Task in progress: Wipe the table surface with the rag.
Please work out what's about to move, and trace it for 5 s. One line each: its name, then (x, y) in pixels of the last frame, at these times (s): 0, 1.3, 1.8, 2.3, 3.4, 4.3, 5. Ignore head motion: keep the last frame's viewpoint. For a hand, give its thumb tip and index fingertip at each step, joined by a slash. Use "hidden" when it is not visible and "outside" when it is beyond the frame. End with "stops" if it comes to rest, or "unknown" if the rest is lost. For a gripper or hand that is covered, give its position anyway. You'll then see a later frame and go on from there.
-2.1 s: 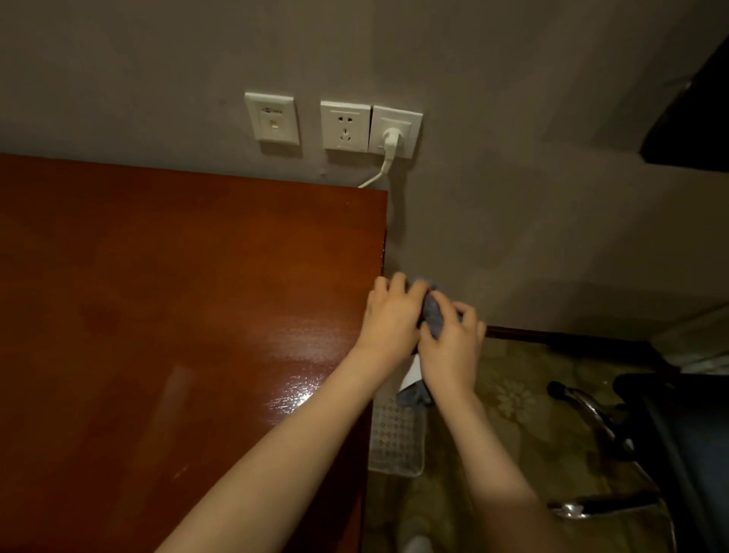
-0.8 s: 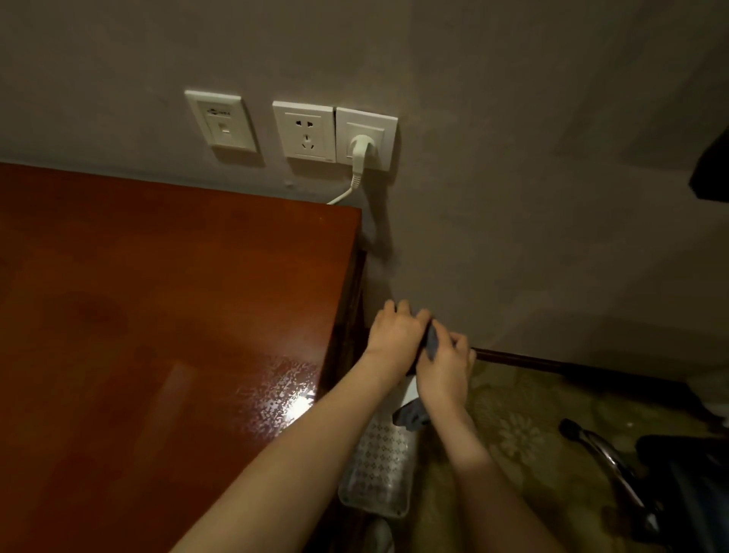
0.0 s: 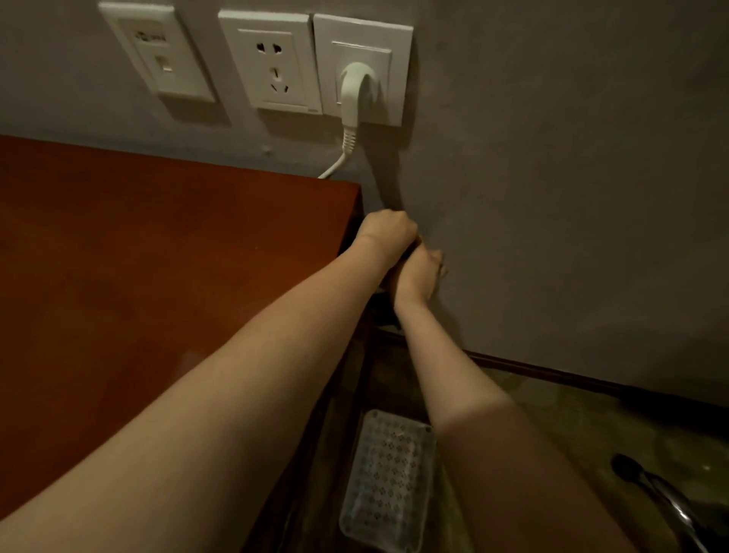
gray-blue rag with white tag: (390, 292) (370, 450) (362, 486) (355, 522) outside outside outside
left hand: (404, 225)/(404, 226) (350, 420)/(367, 381) unknown
right hand: (423, 243)/(420, 248) (381, 450)/(375, 408) unknown

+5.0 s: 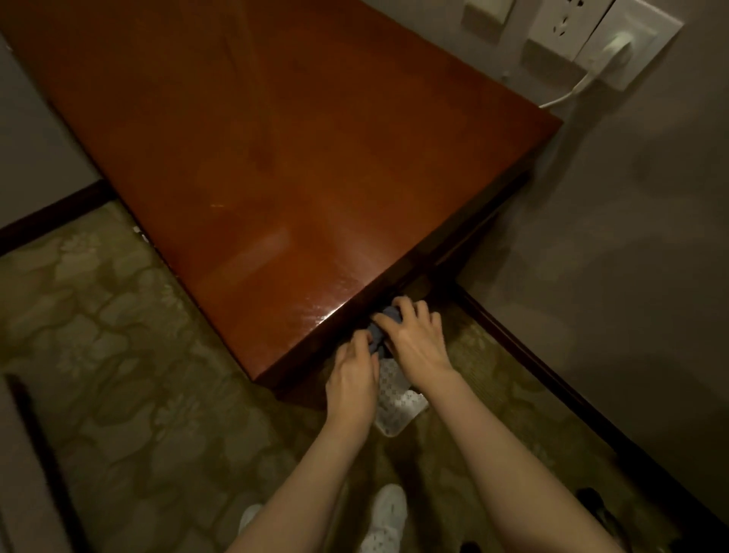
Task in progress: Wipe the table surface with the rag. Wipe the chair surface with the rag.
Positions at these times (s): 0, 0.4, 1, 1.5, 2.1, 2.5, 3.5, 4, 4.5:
gray-blue rag with white tag: (383, 331) (448, 308) (370, 353) (405, 321) (440, 278) (476, 278) (425, 298) (471, 320) (526, 350)
left hand: (373, 351)/(366, 333) (434, 305)/(434, 290) (370, 388)/(372, 380) (389, 338)/(394, 325) (431, 298)/(424, 264) (465, 281)/(463, 255) (393, 240)/(400, 245) (467, 286)/(447, 276) (545, 314)/(544, 296)
right hand: (387, 339)/(373, 307) (454, 297)/(449, 267) (380, 371)/(360, 337) (406, 328)/(397, 298) (442, 276)/(441, 251) (483, 270)/(486, 256) (434, 297)/(419, 271) (498, 315)/(516, 286) (571, 352)/(588, 335)

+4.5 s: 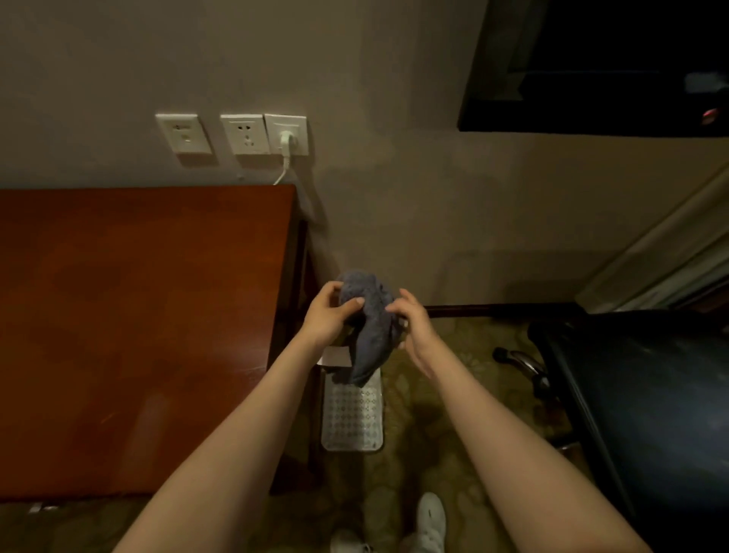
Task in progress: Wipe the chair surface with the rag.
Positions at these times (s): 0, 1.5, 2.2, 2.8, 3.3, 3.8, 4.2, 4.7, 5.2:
gray-blue rag with white tag: (369, 323) (514, 323) (571, 327) (603, 340) (600, 322) (664, 324) (678, 349) (727, 345) (675, 370)
left hand: (360, 301)/(353, 293) (516, 292)/(517, 279) (549, 280)/(572, 299) (545, 246)/(554, 273) (555, 254)/(583, 273) (724, 248)/outside outside outside (683, 323)/(683, 313)
right hand: (384, 307)/(388, 291) (548, 245)/(545, 266) (605, 316)/(594, 288) (722, 294)/(714, 292) outside (727, 250)/outside outside outside outside

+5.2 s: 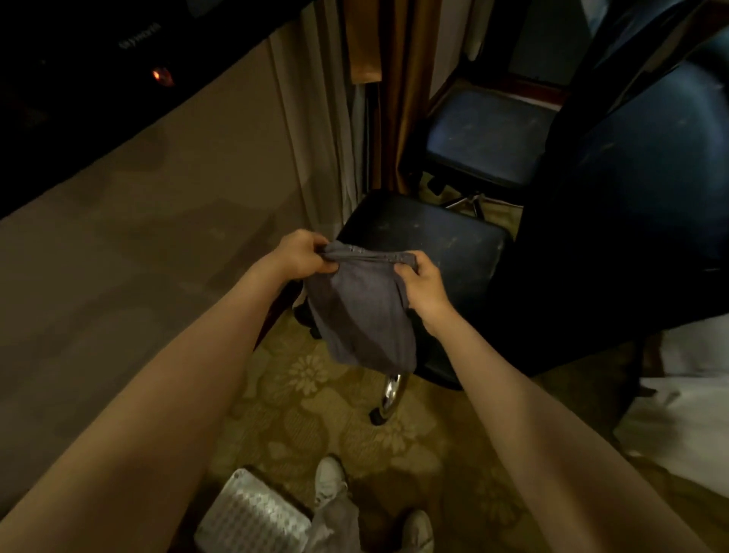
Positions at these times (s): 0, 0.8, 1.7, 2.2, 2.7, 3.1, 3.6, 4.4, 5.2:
gray-blue rag with white tag: (364, 308) (350, 297) (343, 292) (342, 282) (344, 295) (353, 268) (360, 257) (378, 280) (366, 285)
left hand: (336, 267)/(333, 252) (339, 291)/(334, 277) (336, 275)/(332, 261) (347, 284)/(331, 265) (341, 298)/(330, 278) (346, 270)/(343, 255) (352, 256)/(349, 242) (380, 265)/(384, 254) (356, 321)/(349, 302)
right hand: (398, 261)/(391, 259) (361, 273)/(367, 248) (338, 266)/(335, 250) (336, 263)/(338, 245) (343, 282)/(346, 263) (353, 257)/(356, 242) (363, 253)/(371, 236) (387, 259)/(382, 261) (345, 277)/(345, 271)

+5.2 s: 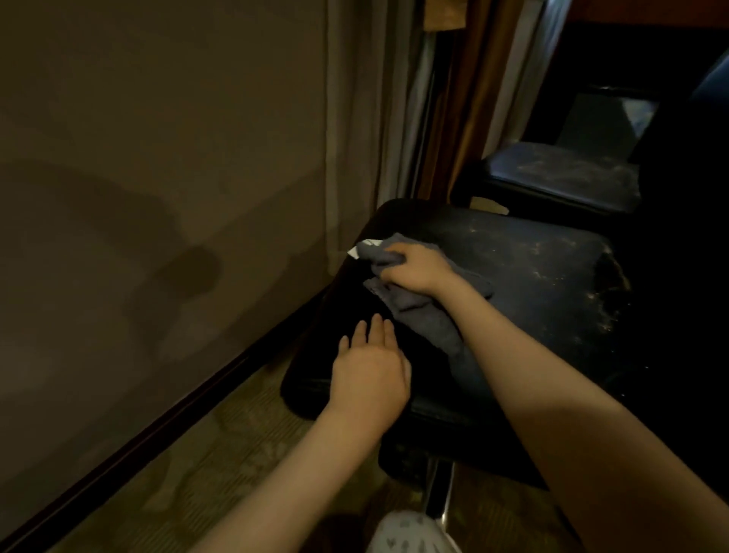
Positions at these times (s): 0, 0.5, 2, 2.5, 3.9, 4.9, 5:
gray-blue rag with white tag: (416, 291) (343, 309) (365, 309) (383, 354) (543, 373) (677, 422) (662, 391)
black leather swivel chair: (484, 314) (484, 314) (484, 314) (484, 314) (517, 336) (522, 343) (522, 343)
left hand: (398, 342)/(382, 309) (400, 348)/(381, 332) (267, 364)/(252, 332) (290, 296)/(280, 254) (456, 332)/(441, 297) (581, 392)/(553, 359) (596, 397)/(562, 381)
right hand: (380, 267)/(378, 262) (310, 326)/(298, 323) (326, 319)/(319, 300) (339, 364)/(331, 340) (508, 364)/(497, 330) (654, 368)/(672, 350) (640, 347)/(661, 334)

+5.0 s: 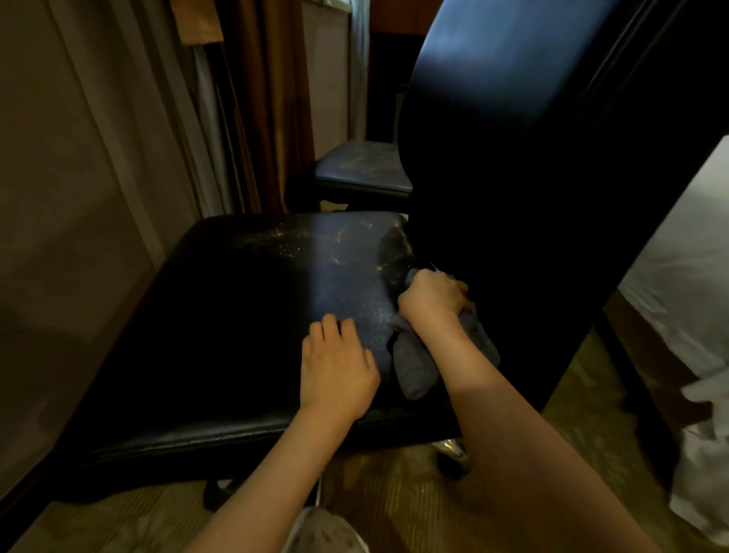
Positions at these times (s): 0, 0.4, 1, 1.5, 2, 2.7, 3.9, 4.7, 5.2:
gray-blue rag with white tag: (435, 331) (429, 289) (439, 300) (358, 249) (426, 282) (396, 252) (389, 272) (352, 282) (370, 274)
left hand: (363, 354)/(350, 349) (397, 376)/(376, 352) (365, 310)/(346, 279) (365, 321)/(349, 288) (368, 313)/(353, 284) (364, 316)/(352, 289) (304, 322)/(286, 295) (278, 315)/(274, 286) (202, 318)/(193, 288)
right hand: (412, 300)/(429, 285) (399, 262)/(412, 255) (408, 273)/(423, 266) (330, 237)/(337, 228) (402, 253)/(415, 239) (375, 233)/(381, 222) (353, 275)/(361, 251) (315, 288)/(320, 257) (339, 278)/(341, 259)

